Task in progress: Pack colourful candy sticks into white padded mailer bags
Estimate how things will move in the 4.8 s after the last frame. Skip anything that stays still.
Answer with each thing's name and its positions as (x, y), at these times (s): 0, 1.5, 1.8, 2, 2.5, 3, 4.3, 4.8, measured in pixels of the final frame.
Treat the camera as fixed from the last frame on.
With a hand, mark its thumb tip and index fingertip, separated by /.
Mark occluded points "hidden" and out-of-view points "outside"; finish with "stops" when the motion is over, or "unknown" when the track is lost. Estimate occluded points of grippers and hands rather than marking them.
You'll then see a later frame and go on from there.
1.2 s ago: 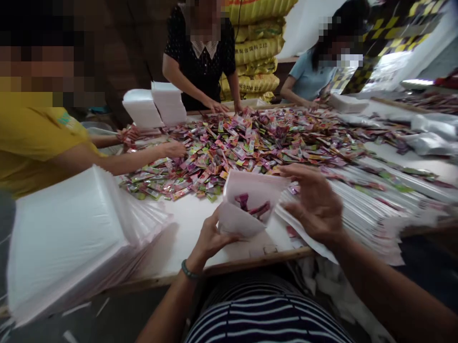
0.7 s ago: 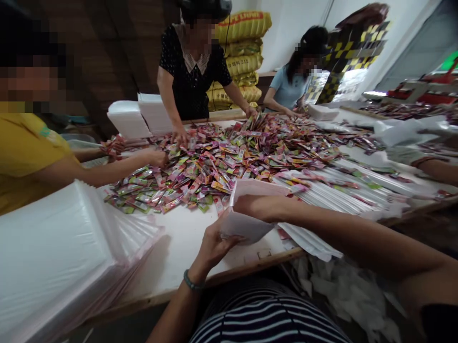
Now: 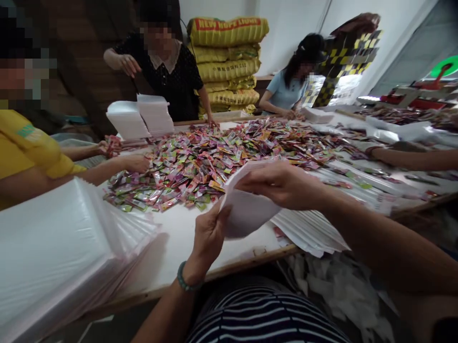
white padded mailer bag: (250, 203) (246, 245) (242, 244) (241, 243) (238, 252) (240, 254) (246, 223) (392, 85)
left hand: (228, 207)/(232, 215) (227, 209)/(226, 201) (223, 210)/(222, 207) (221, 215)/(218, 209) (216, 226)/(211, 222) (206, 245)/(217, 232) unknown
right hand: (248, 190)/(241, 192) (255, 179)/(247, 180) (331, 206)/(320, 206) (274, 240)/(271, 230) (241, 218)/(240, 215) (251, 227)/(246, 227) (246, 225)/(245, 216) (338, 137)/(327, 135)

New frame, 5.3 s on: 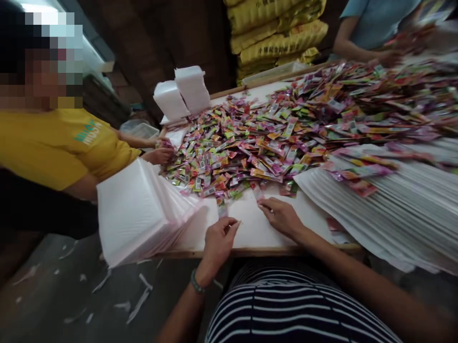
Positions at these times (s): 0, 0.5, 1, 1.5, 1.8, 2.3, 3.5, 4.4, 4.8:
bunch of colourful candy sticks: hidden hidden (230, 225) (227, 219) (227, 211) (216, 213) (246, 228) (250, 236) (256, 226)
left hand: (238, 221)/(239, 223) (230, 198)/(226, 186) (225, 217)/(220, 204) (231, 222)/(227, 225) (227, 210)/(220, 203) (219, 209)/(215, 205) (253, 238)/(243, 231) (251, 204)/(259, 204) (255, 230)/(254, 208)
right hand: (264, 205)/(261, 207) (260, 195)/(258, 189) (271, 187)/(270, 186) (247, 208)/(248, 204) (253, 200)/(251, 200) (244, 204)/(240, 203) (246, 216)/(246, 205) (279, 195)/(279, 193) (257, 221)/(251, 217)

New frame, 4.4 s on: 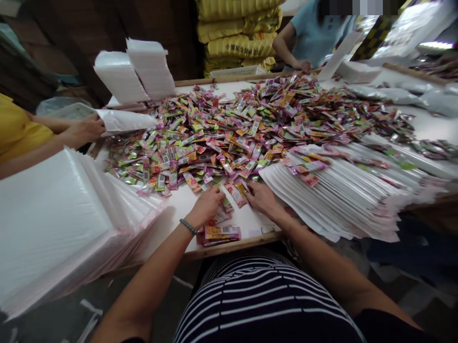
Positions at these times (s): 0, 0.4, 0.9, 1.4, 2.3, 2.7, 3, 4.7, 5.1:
white padded mailer bag: hidden hidden hidden hidden (46, 226) (44, 227) (140, 199) (186, 187) (193, 167)
bunch of colourful candy sticks: (219, 234) (225, 223) (230, 227) (223, 223) (213, 222) (213, 217) (229, 194) (226, 195) hidden
left hand: (219, 202)/(227, 200) (224, 228)/(222, 206) (224, 238)/(224, 219) (224, 239)/(214, 202) (173, 233)/(172, 205) (24, 291)/(57, 246) (152, 231)/(169, 208) (206, 187)/(205, 193) (177, 148)/(168, 160)
right hand: (245, 191)/(245, 189) (226, 218)/(219, 215) (222, 195)/(220, 197) (220, 214)/(214, 204) (223, 225)/(206, 216) (225, 221)/(211, 212) (230, 204)/(225, 193) (217, 178)/(214, 189) unknown

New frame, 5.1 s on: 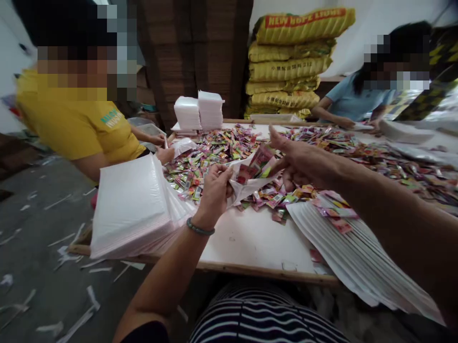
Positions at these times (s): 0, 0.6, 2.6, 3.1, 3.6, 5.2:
white padded mailer bag: (247, 181) (233, 190) (228, 253) stops
bunch of colourful candy sticks: hidden hidden (241, 214) (248, 209) (239, 204) hidden
left hand: (237, 167)/(227, 173) (213, 171)/(208, 176) (254, 208)/(245, 209) (254, 217)/(245, 209) (250, 208)/(244, 211) unknown

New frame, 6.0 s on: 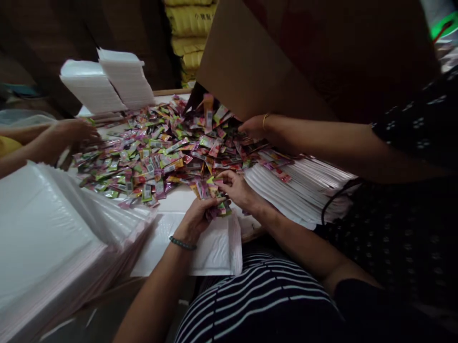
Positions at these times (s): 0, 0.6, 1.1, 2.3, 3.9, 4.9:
white padded mailer bag: (200, 244) (200, 244) (200, 244) (200, 244) (189, 245) (187, 218)
bunch of colourful candy sticks: (213, 197) (183, 217) (187, 218) (216, 198) (238, 199) (224, 213)
left hand: (223, 201)/(221, 195) (196, 221)/(193, 217) (198, 222)/(195, 218) unknown
right hand: (220, 182)/(220, 177) (231, 182)/(228, 184) (222, 166)/(218, 165) (209, 213)/(209, 209) (242, 213)/(239, 199) (225, 217)/(215, 211)

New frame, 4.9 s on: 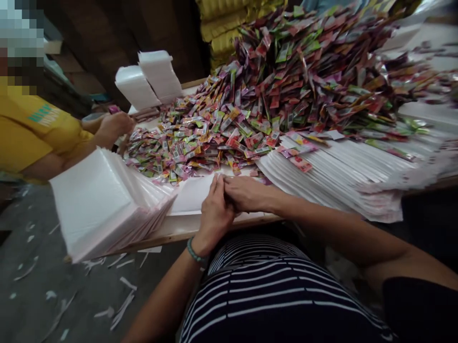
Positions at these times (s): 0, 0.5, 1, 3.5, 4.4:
white padded mailer bag: (197, 195) (203, 204) (199, 162) (222, 166) (234, 214)
bunch of colourful candy sticks: (229, 193) (194, 179) (213, 163) hidden hidden
left hand: (228, 204)/(222, 175) (212, 181)/(212, 173) (214, 176)/(199, 153) (226, 172)/(224, 171) (218, 178)/(216, 166)
right hand: (228, 197)/(221, 191) (190, 176)/(190, 180) (218, 191)/(233, 157) (245, 171)/(248, 162) (217, 160)/(212, 161)

